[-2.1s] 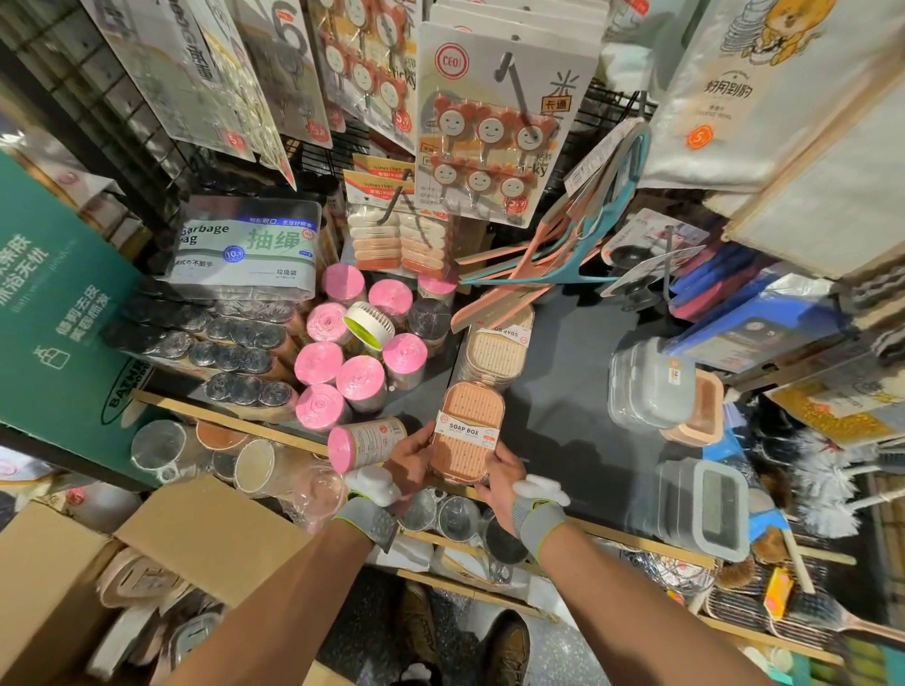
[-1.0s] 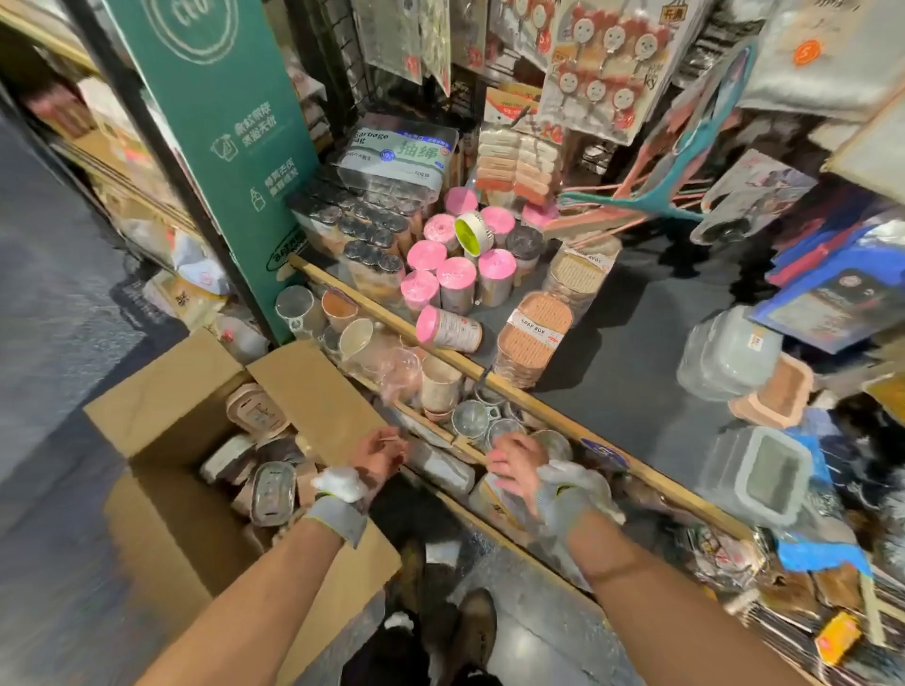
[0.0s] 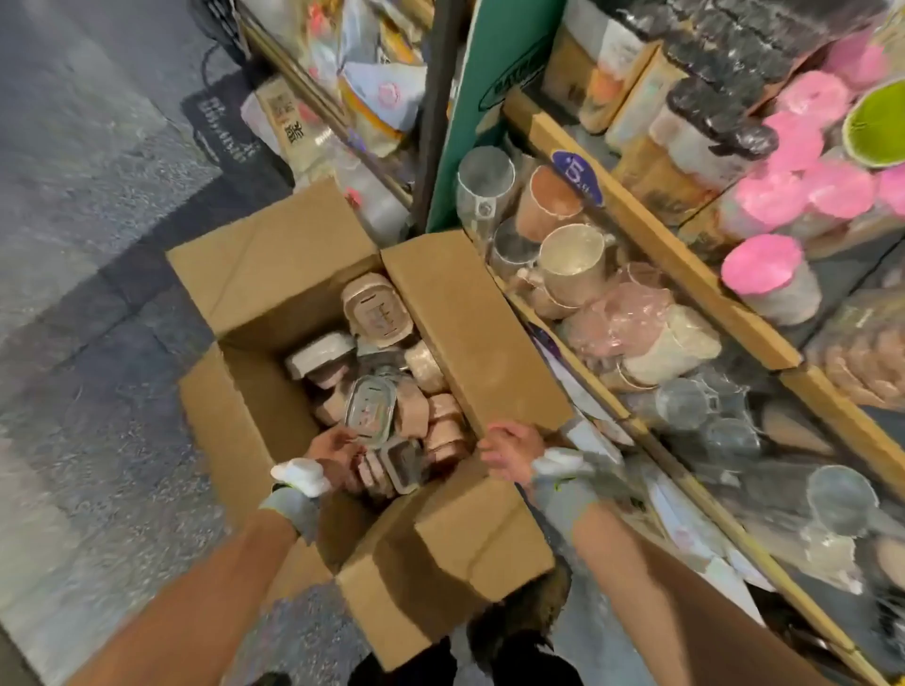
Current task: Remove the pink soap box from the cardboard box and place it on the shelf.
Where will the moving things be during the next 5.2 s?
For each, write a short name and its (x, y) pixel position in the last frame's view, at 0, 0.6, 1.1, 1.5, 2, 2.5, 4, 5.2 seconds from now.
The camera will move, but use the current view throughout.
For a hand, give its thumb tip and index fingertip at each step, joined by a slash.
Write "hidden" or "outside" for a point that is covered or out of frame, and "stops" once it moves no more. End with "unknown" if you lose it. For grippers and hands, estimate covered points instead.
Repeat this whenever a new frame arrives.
grey lidded soap box: (371, 409) (371, 409) (371, 409) (371, 408) (372, 416) (408, 436) (439, 442) (470, 459)
pink open rectangular soap dish: (412, 409) (412, 409) (412, 409) (412, 409) (412, 409) (412, 409) (395, 402) (378, 460)
left hand: (357, 445)/(362, 437) (356, 430)/(343, 419) (362, 427)/(341, 419) (367, 438)/(345, 424) (371, 435)/(347, 429) (417, 471)/(394, 440) (413, 408)/(376, 408) (361, 478)/(347, 474)
right hand: (449, 440)/(457, 458) (433, 428)/(425, 422) (431, 436)/(421, 433) (435, 439)/(426, 435) (434, 439)/(427, 437) (414, 427)/(420, 419) (429, 426)/(459, 414) (450, 433)/(486, 423)

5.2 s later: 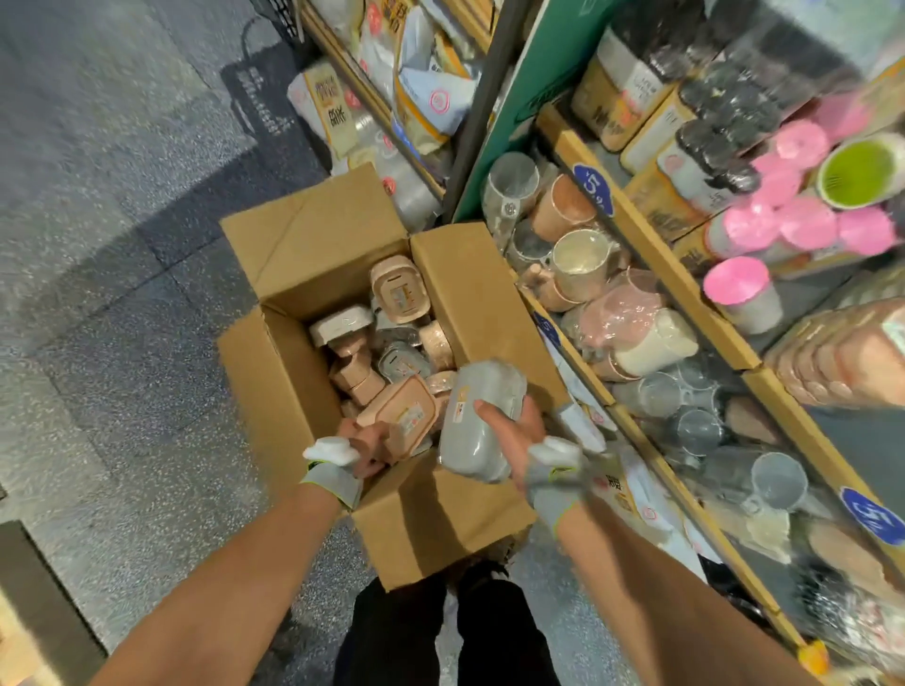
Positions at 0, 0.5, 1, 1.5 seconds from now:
grey lidded soap box: (481, 419) (652, 468) outside outside
pink open rectangular soap dish: (399, 417) (483, 406) (708, 481) outside
left hand: (384, 430)/(370, 427) (454, 409)/(449, 410) (657, 459)/(631, 466) outside
right hand: (469, 395)/(496, 392) (684, 428)/(712, 430) outside outside

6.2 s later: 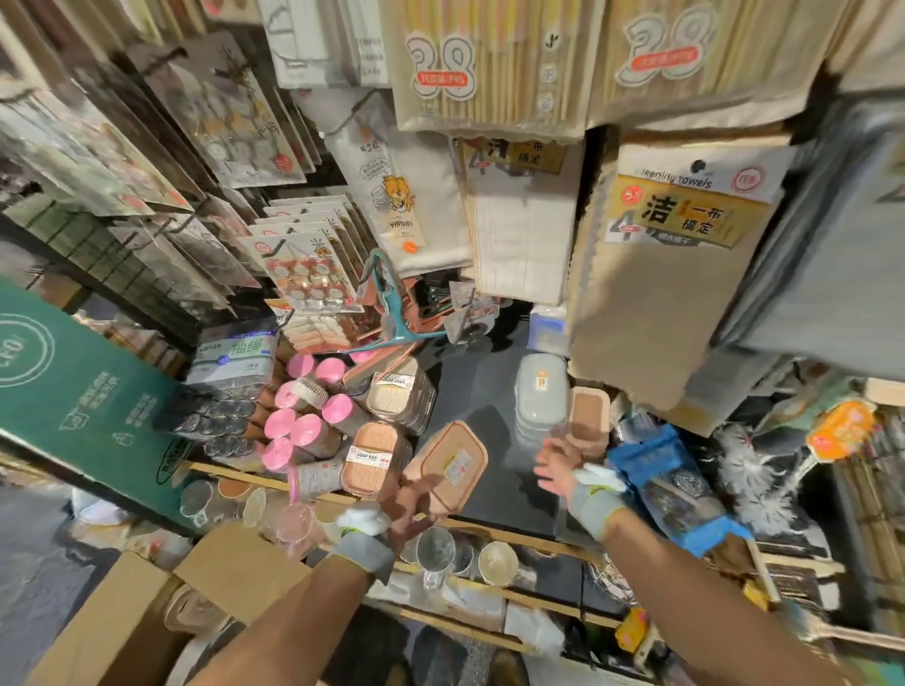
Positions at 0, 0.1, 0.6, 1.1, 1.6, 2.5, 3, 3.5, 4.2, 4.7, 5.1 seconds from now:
pink open rectangular soap dish: (447, 467) (453, 475) (456, 515) (454, 501) (442, 491) (463, 494) (581, 444) (605, 421) (603, 416) (594, 415) (591, 412)
left hand: (443, 483)/(427, 481) (442, 496)/(431, 487) (398, 538)/(424, 490) (401, 516)/(417, 461) (411, 460)/(407, 457) (437, 463)/(440, 461) (487, 462)/(489, 452) (559, 445)/(568, 435) (575, 448)/(579, 427) (576, 444)/(578, 427) (569, 445)/(573, 433)
right hand: (525, 451)/(526, 457) (532, 465)/(531, 456) (525, 478)/(495, 502) (500, 495)/(477, 495) (473, 511)/(473, 469) (484, 525)/(497, 491) (592, 480)/(599, 467) (617, 448)/(628, 434) (617, 439)/(619, 429) (606, 435)/(609, 426) (603, 434)/(609, 422)

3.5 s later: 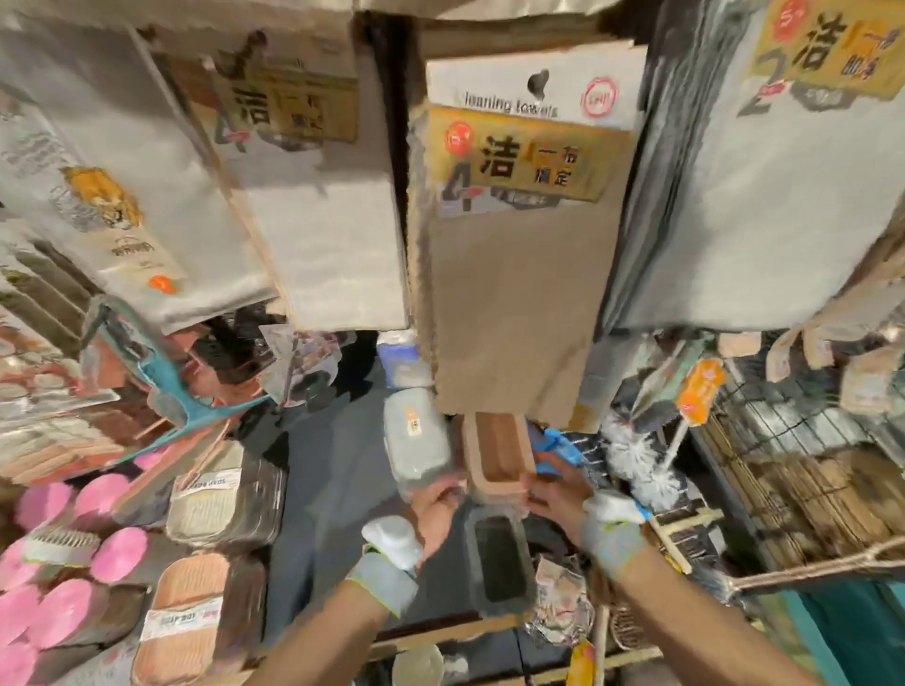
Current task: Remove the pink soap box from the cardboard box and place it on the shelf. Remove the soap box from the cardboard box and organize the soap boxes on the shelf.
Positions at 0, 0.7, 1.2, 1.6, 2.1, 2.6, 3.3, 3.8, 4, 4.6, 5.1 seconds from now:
pink open rectangular soap dish: (498, 451) (493, 442) (483, 444) stops
left hand: (453, 498)/(461, 480) (472, 491)/(469, 463) (471, 486)/(469, 462) (465, 489)/(465, 472) (457, 503)/(462, 489) (379, 573)/(388, 566) outside outside outside outside outside
right hand: (518, 479)/(525, 457) (514, 463)/(512, 451) (500, 462)/(500, 450) (497, 461)/(500, 445) (504, 464)/(509, 453) (446, 511)/(433, 510) outside outside outside outside outside

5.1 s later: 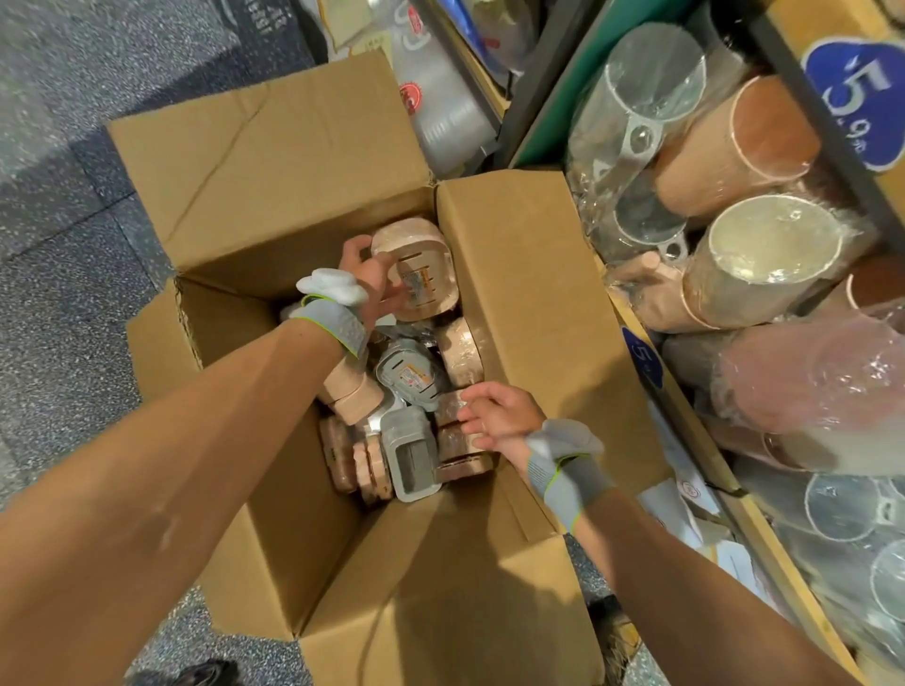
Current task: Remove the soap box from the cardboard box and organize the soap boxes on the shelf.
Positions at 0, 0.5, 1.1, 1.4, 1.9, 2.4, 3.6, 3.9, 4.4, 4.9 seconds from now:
pink lidded soap box: (416, 269) (419, 278) (439, 330) (442, 341) (471, 397) (876, 560) outside outside outside outside
left hand: (392, 260)/(378, 241) (391, 261)/(391, 257) (423, 315)/(423, 322) (421, 339)/(414, 336) (439, 411)/(435, 370) (894, 616)/(760, 459) outside outside outside outside
right hand: (469, 397)/(456, 395) (478, 403)/(461, 399) (480, 408)/(463, 404) (488, 420)/(480, 407) (560, 445)/(551, 423) outside/(875, 534) outside outside outside outside

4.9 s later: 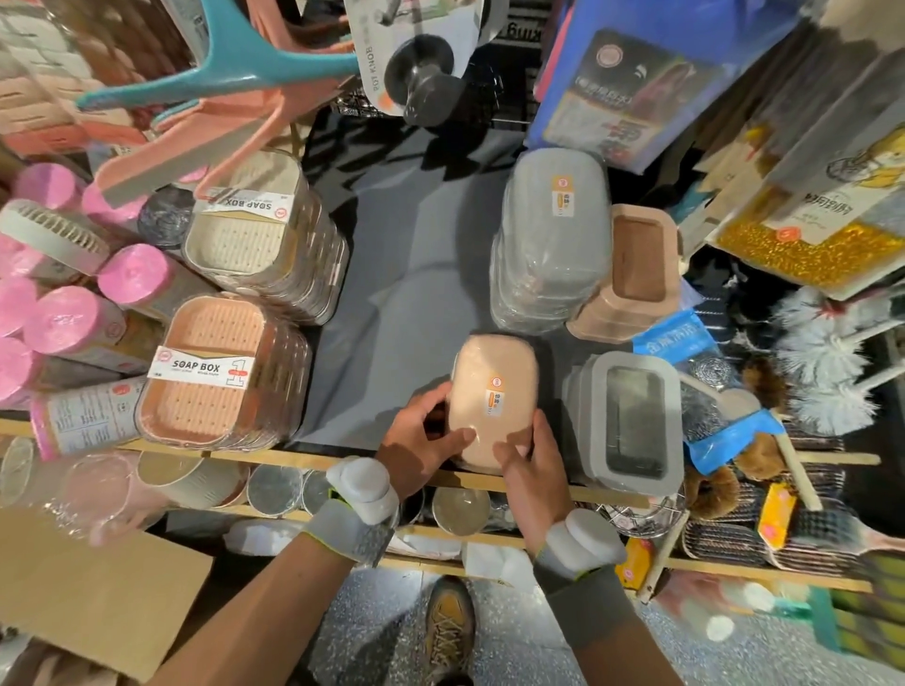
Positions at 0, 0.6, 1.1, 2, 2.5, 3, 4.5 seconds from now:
flat pink wrapped soap box: (194, 660) (194, 660) (194, 660) (194, 660) (194, 660) (194, 660) outside
left hand: (473, 431)/(457, 381) (481, 436)/(475, 386) (415, 442)/(416, 417) outside outside outside outside
right hand: (495, 442)/(519, 405) (507, 446)/(553, 403) (482, 456)/(484, 424) (40, 674)/(22, 677) outside (90, 685)/(85, 685) outside

